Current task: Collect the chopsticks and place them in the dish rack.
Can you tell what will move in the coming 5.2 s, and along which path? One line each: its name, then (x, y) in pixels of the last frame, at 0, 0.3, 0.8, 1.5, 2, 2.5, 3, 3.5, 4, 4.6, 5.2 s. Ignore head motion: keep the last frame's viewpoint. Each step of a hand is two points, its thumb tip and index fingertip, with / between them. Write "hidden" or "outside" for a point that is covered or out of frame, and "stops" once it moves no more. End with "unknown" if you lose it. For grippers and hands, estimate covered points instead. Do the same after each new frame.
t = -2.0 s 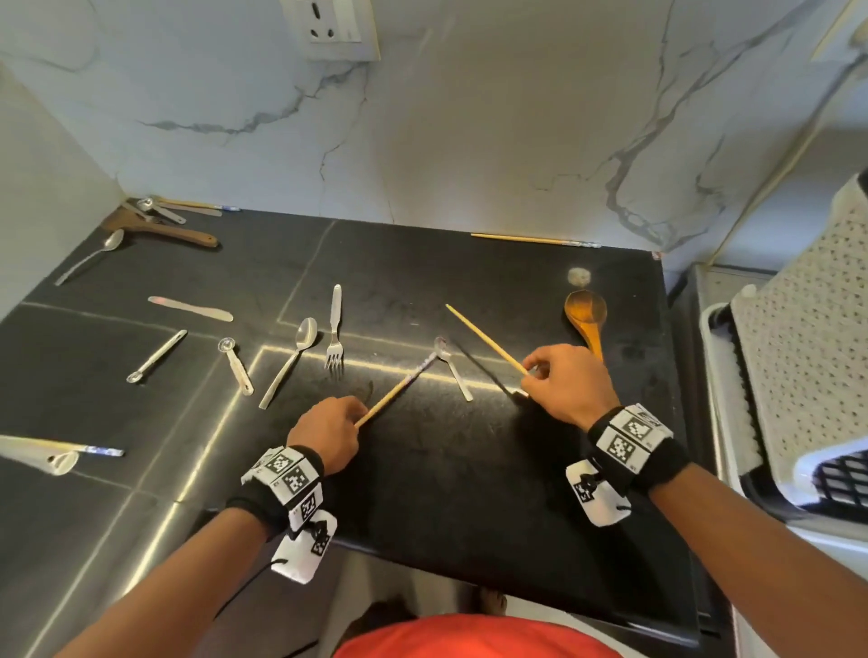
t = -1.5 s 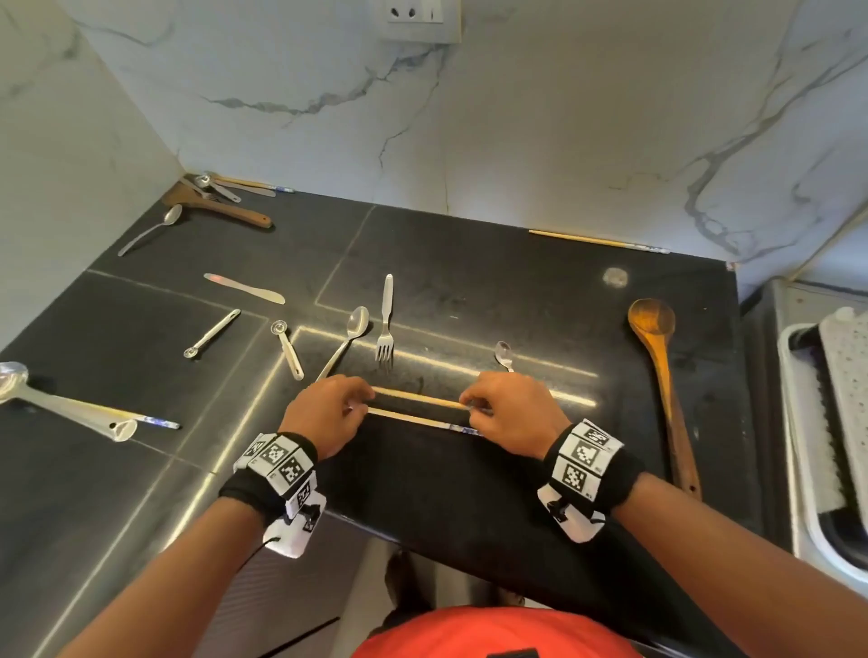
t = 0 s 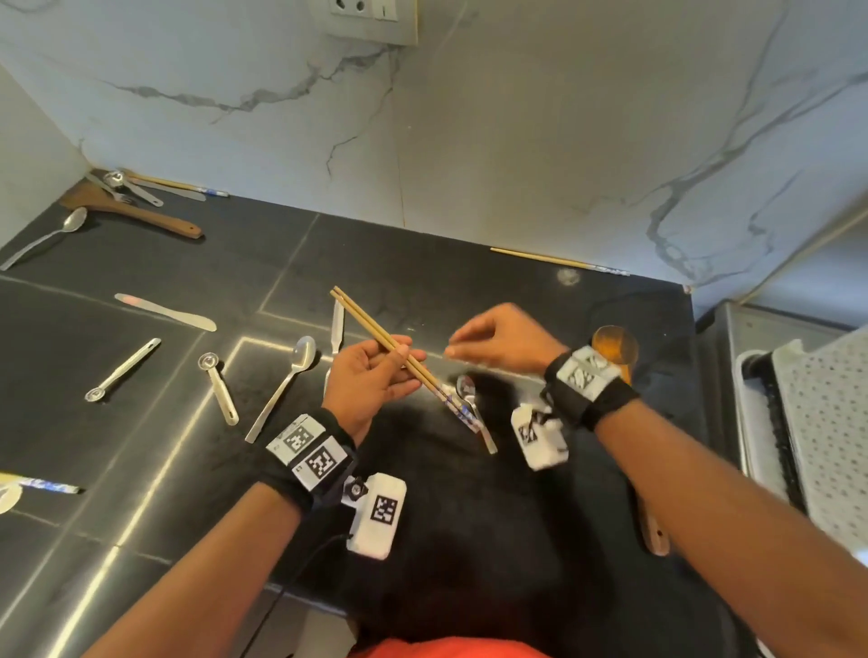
wooden chopstick with blue end: (559, 261) (555, 261) (464, 285) hidden hidden hidden hidden hidden hidden hidden hidden
wooden chopstick with blue end: (19, 480) (19, 480) (19, 480) (19, 480) (21, 473) (22, 466) (8, 441) hidden hidden hidden hidden
wooden chopstick with blue end: (176, 185) (176, 185) (176, 185) (176, 185) (176, 185) (176, 185) (176, 185) (176, 185) (176, 185) (173, 186) (341, 243)
bunch of wooden chopsticks: (407, 360) (413, 355) (387, 381) (180, 446) outside outside outside (27, 388) (105, 319) (106, 307) (184, 292)
left hand: (403, 348)/(410, 344) (407, 343)/(412, 339) (375, 371)/(383, 364) (167, 437)/(189, 425) outside outside outside (9, 377)/(33, 373) (91, 309)/(108, 311) (95, 296)/(116, 300) (178, 282)/(188, 286)
right hand: (458, 341)/(461, 337) (570, 286)/(574, 276) (472, 292)/(470, 290) (168, 448)/(193, 451) (34, 450)/(32, 449) (58, 475)/(72, 459) (48, 453)/(69, 446) (61, 398)/(82, 387) (167, 270)/(166, 261) (233, 215)/(240, 207) (345, 251)/(355, 243)

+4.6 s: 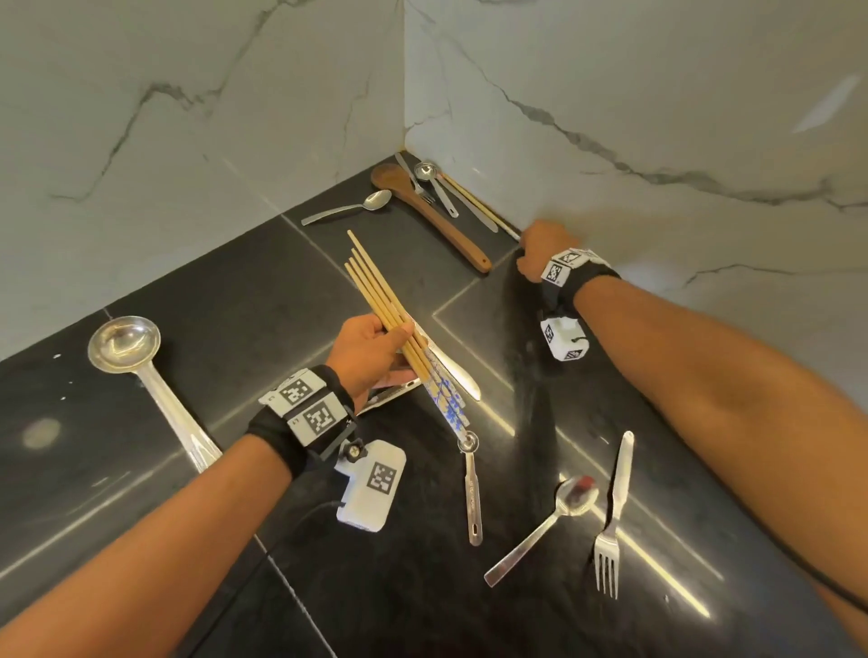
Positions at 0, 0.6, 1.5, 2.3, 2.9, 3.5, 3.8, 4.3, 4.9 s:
wooden chopstick with blue end: (483, 206) (644, 356) hidden hidden hidden hidden hidden hidden hidden
bunch of wooden chopsticks: (408, 339) (515, 383) outside outside hidden hidden hidden hidden hidden
left hand: (407, 325)/(418, 334) (506, 361)/(514, 370) (678, 591)/(670, 576) outside unknown
right hand: (529, 264)/(536, 255) (649, 372)/(659, 363) (692, 599)/(663, 568) outside unknown

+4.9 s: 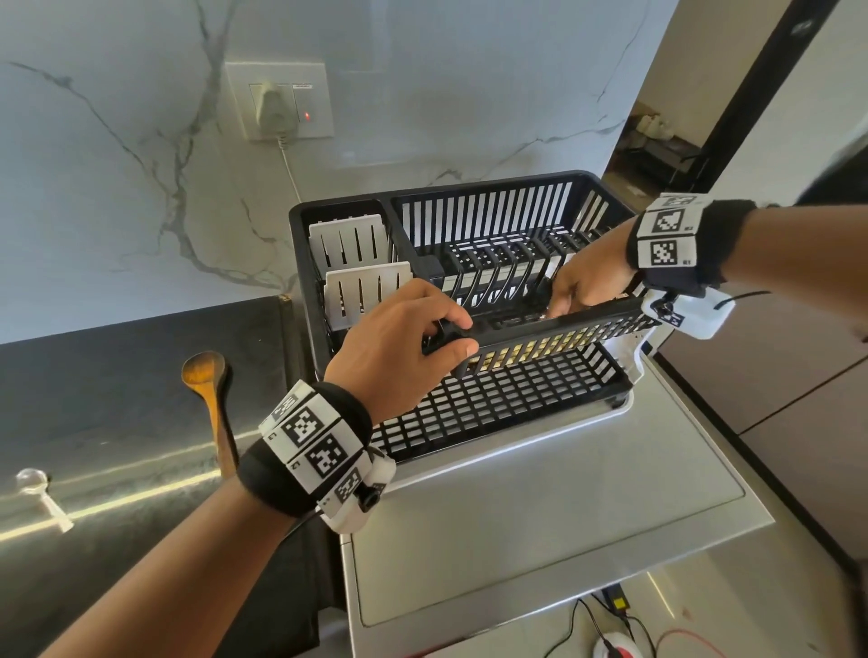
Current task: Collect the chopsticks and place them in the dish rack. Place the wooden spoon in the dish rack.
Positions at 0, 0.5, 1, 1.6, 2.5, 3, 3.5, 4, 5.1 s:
orange wooden spoon: (220, 423) (220, 423) (220, 423) (216, 436) outside outside outside outside outside
left hand: (474, 340)/(471, 325) (466, 342)/(467, 329) (106, 459)/(117, 437) outside outside outside outside outside outside
right hand: (586, 296)/(547, 322) (522, 281)/(500, 283) (152, 319)/(158, 308) (185, 460)/(185, 420) outside outside outside outside outside

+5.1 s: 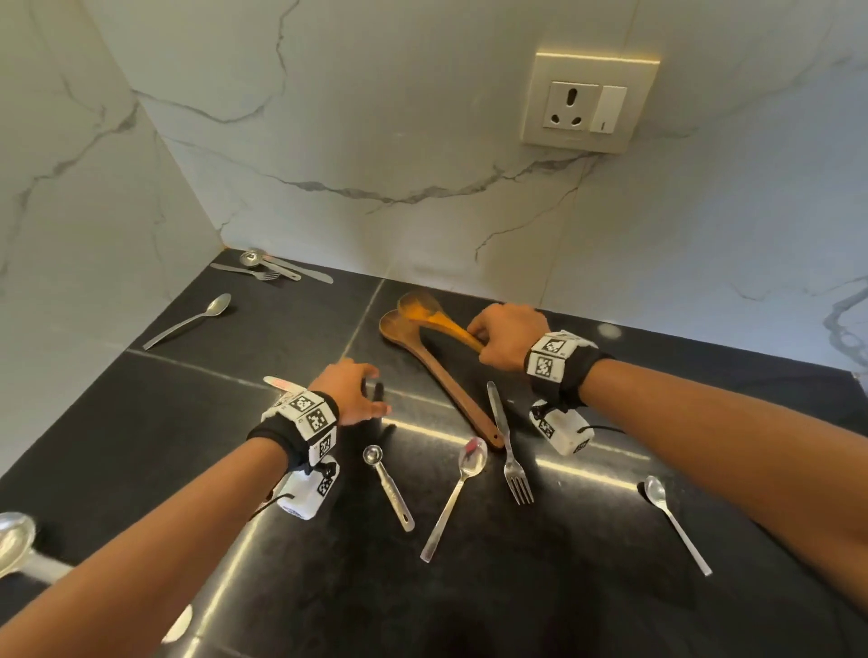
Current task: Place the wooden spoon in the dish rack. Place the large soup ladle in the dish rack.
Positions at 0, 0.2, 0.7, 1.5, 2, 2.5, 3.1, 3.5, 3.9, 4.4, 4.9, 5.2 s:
orange wooden spoon: (477, 345) (440, 351) (429, 361) (439, 295) (844, 220) outside outside outside outside outside stops
dark brown wooden spoon: (441, 376) (441, 376) (444, 384) (436, 300) (859, 235) outside outside outside outside outside stops
left hand: (390, 413)/(375, 376) (404, 429)/(387, 384) (412, 434)/(394, 390) (414, 436)/(396, 390) (613, 406)/(596, 384) outside outside outside outside outside (858, 614)/(788, 527) outside/(335, 605)
right hand: (483, 355)/(472, 348) (449, 361)/(446, 355) (419, 375)/(439, 360) (454, 309)/(459, 299) outside/(862, 221) outside outside outside outside outside outside (666, 569)/(645, 539)

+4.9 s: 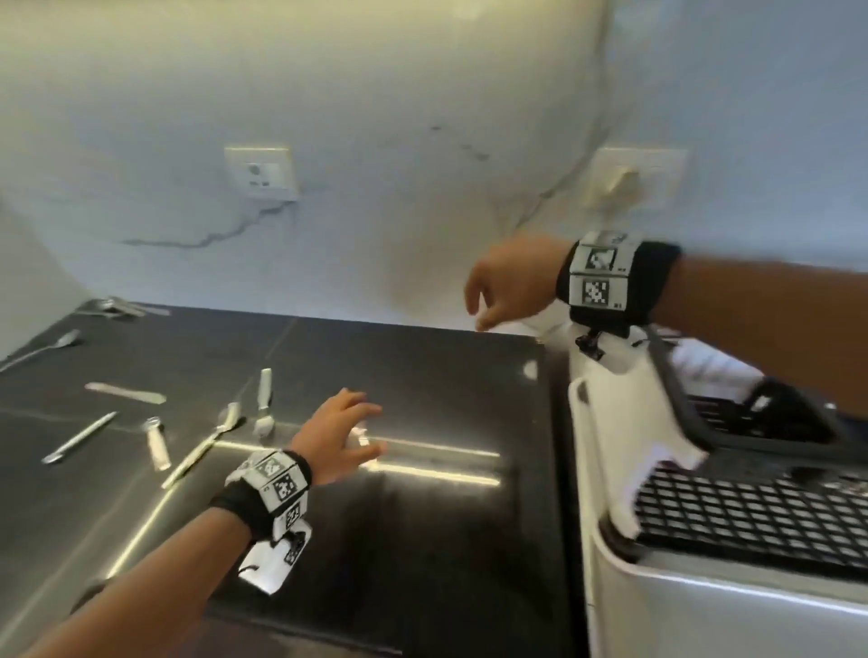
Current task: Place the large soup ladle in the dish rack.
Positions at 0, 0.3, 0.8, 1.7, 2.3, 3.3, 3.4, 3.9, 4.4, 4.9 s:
large steel soup ladle: outside outside outside (10, 517) (81, 466) (763, 216) (852, 230) (851, 299) (835, 323) (838, 321)
left hand: (387, 447)/(380, 412) (96, 561)/(76, 513) outside outside outside (607, 323)/(572, 298) (636, 306)/(588, 288) (649, 312)/(630, 294) (653, 314)/(629, 291) (657, 308)/(632, 294)
right hand: (475, 329)/(475, 317) (273, 436)/(279, 427) (8, 505)/(10, 503) (17, 525)/(42, 512) (104, 460)/(106, 456) (782, 223)/(798, 212) (857, 237)/outside (859, 306)/(849, 304) (841, 305)/(815, 304) (861, 328)/(849, 328)

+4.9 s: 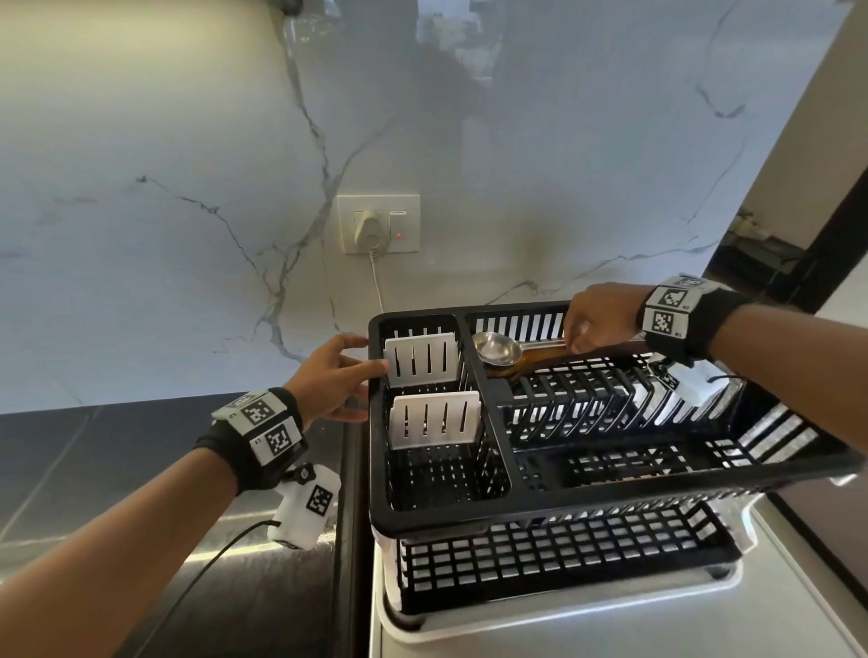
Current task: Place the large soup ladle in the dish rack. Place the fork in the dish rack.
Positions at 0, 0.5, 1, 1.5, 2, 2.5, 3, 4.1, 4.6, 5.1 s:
large steel soup ladle: (549, 345) (477, 359) hidden hidden hidden hidden hidden hidden hidden hidden
large steel fork: outside outside outside outside (3, 588) outside outside outside outside outside
left hand: (384, 362)/(372, 345) (252, 455)/(254, 452) outside outside outside outside outside outside outside outside
right hand: (569, 346)/(565, 346) (387, 330)/(383, 330) outside outside outside outside outside outside outside outside

